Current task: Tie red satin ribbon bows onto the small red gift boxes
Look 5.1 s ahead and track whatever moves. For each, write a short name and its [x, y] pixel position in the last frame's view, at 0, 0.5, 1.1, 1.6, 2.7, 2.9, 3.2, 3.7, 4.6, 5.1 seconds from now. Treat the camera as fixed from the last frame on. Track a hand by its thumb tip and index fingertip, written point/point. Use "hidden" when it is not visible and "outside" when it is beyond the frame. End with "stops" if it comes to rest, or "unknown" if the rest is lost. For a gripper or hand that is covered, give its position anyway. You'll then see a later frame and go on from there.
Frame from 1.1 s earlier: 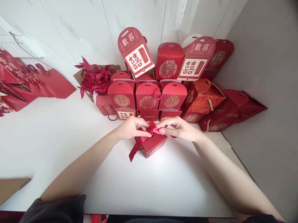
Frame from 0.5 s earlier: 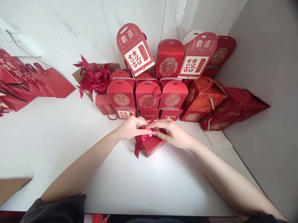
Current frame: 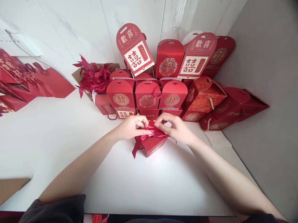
left hand: [152, 134]/[146, 130] [151, 131]/[147, 130] [150, 130]/[147, 131] [150, 130]/[146, 130] [146, 137]/[138, 135] [145, 137]/[136, 137] [146, 137]/[131, 141] [144, 140]/[133, 143] [143, 133]/[145, 136] [150, 131]/[151, 130]
right hand: [156, 124]/[156, 128] [153, 128]/[154, 129] [151, 132]/[151, 131] [152, 133]/[150, 127] [161, 142]/[163, 145] [158, 133]/[163, 136] [157, 131]/[160, 134] [158, 129]/[160, 131] [160, 126]/[167, 128] [158, 126]/[166, 129]

